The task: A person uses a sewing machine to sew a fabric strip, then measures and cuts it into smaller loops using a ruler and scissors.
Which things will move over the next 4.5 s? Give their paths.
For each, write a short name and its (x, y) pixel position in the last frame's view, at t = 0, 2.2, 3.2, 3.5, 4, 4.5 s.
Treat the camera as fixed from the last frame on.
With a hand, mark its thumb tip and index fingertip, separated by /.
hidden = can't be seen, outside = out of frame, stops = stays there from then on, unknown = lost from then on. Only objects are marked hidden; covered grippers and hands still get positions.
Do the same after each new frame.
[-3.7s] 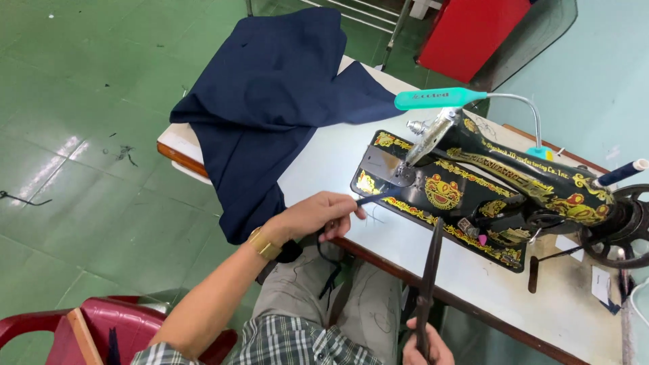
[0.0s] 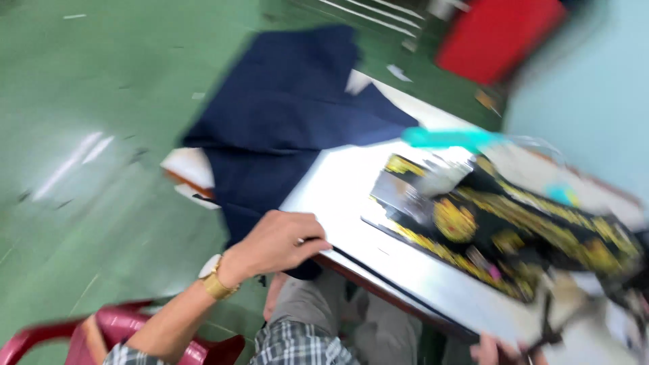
large dark tailor's scissors: hidden outside (437, 341) (436, 341) outside (619, 324)
long navy fabric strip: (360, 268) (320, 217) (320, 226) stops
left hand: (329, 248)/(321, 247) (444, 276)/(439, 277) (446, 283)/(434, 292) (447, 283)/(436, 292) (448, 283)/(436, 291) (441, 283)/(435, 288)

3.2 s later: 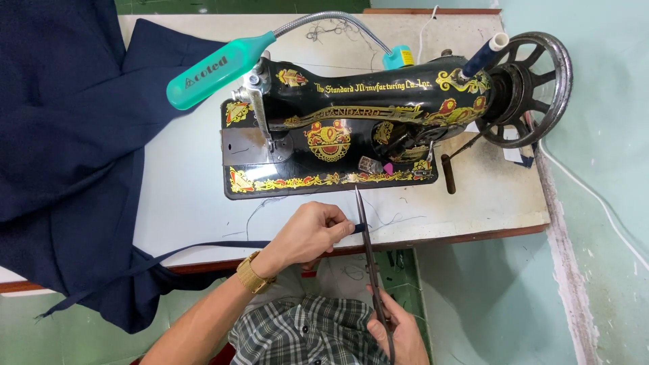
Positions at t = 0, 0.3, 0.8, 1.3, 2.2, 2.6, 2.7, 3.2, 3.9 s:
large dark tailor's scissors: (373, 276) (373, 276) (434, 288) (502, 178) stops
long navy fabric strip: (195, 244) (193, 246) (195, 246) (195, 251) (193, 257) (203, 277) (204, 293) (191, 300) (275, 244)
left hand: (353, 224)/(349, 236) (354, 223)/(351, 235) (354, 224)/(350, 234) (349, 226)/(349, 232) (351, 245)/(347, 248) (353, 313)/(351, 313) (350, 333)/(351, 335) (325, 279)/(325, 288) (265, 244)/(264, 255)
right hand: (369, 312)/(368, 286) (366, 309)/(366, 288) (410, 317)/(419, 301) (487, 205)/(513, 193) (343, 199)/(345, 197) (285, 207)/(273, 192) (276, 235)/(262, 220) (335, 179)/(328, 164) (432, 213)/(428, 218)

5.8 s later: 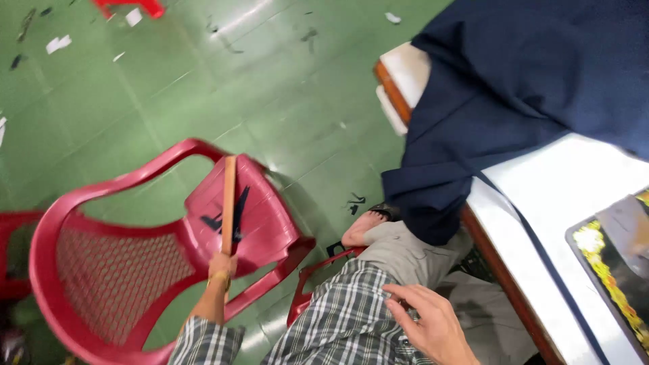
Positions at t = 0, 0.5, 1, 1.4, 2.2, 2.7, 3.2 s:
long navy fabric strip: (532, 238) (532, 238) (532, 238) (532, 238) outside outside (591, 355)
wooden ruler: (228, 208) (303, 219) (440, 238) (541, 262) (557, 272) (553, 267) (551, 264)
right hand: (386, 304)/(380, 289) (437, 315)/(427, 306) outside outside outside outside outside

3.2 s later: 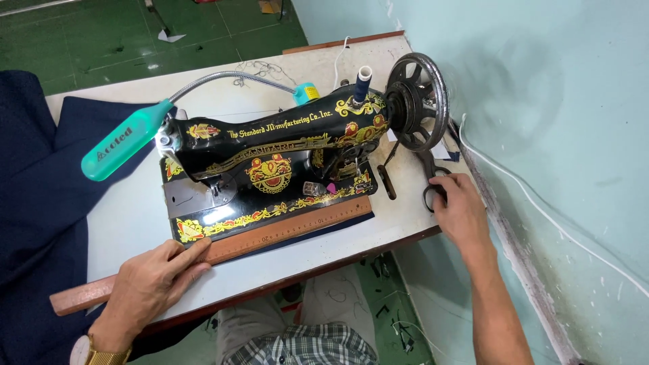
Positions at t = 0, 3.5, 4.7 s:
large dark tailor's scissors: (430, 170) (379, 306) (368, 310)
long navy fabric strip: (299, 237) (209, 264) (214, 268)
wooden ruler: (217, 251) (166, 244) (166, 244)
left hand: (204, 269)/(207, 238) (324, 236)/(318, 230) (325, 230)/(324, 243)
right hand: (441, 196)/(434, 179) (402, 353)/(392, 331) (372, 354)/(374, 321)

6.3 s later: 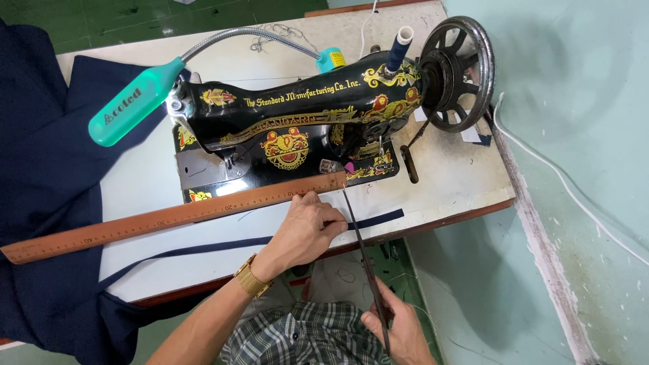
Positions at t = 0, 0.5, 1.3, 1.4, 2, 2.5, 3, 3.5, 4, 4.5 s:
large dark tailor's scissors: (370, 272) (369, 270) (437, 274) (433, 275) (431, 274) (425, 276) (429, 279) (428, 279) (425, 273) (395, 300)
long navy fabric strip: (223, 246) (222, 245) (218, 244) (214, 244) (209, 244) (225, 259) (224, 260) (224, 260) (223, 264) (217, 268)
short navy fabric piece: hidden hidden (381, 189) (376, 201) (363, 211) stops
left hand: (347, 225)/(346, 229) (346, 225)/(345, 229) (362, 219)/(364, 223) (356, 224)/(356, 229) (342, 202)/(348, 198) (354, 202)/(358, 206) (356, 200)/(359, 202) (350, 213)/(344, 208) (315, 229)/(315, 228) (313, 231)/(312, 229)
right hand: (364, 306)/(369, 272) (362, 306)/(370, 275) (431, 320)/(432, 293) (430, 322)/(430, 295) (431, 324)/(435, 293) (427, 331)/(440, 289) (429, 327)/(441, 283) (427, 326)/(442, 291) (429, 324)/(438, 285) (435, 350)/(412, 336)

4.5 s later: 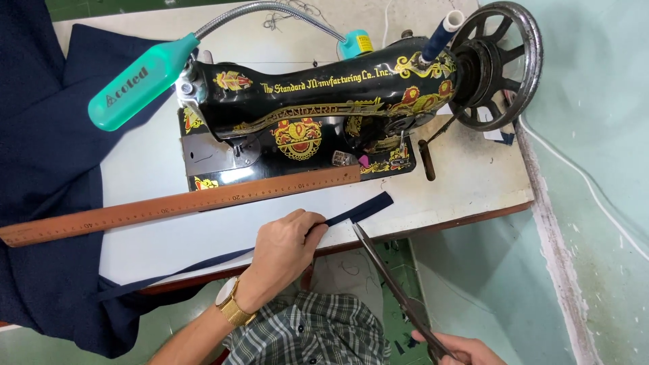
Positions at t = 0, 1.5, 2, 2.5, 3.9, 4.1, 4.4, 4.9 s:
large dark tailor's scissors: (400, 296) (375, 269) (421, 282) (422, 272) (401, 294) (393, 298) (385, 281) (371, 266)
long navy fabric strip: (223, 259) (221, 261) (225, 260) (249, 242) (256, 245) stops
left hand: (324, 225)/(322, 222) (325, 229)/(323, 225) (334, 209)/(337, 203) (363, 195)/(362, 196) (329, 208)/(325, 210) stops
right hand: (438, 348)/(415, 332) (381, 312)/(374, 290) (420, 333)/(424, 302) (417, 320)/(429, 283) (429, 335)/(408, 320) (422, 333)/(396, 326) (402, 322)/(387, 303) (374, 305)/(369, 282)

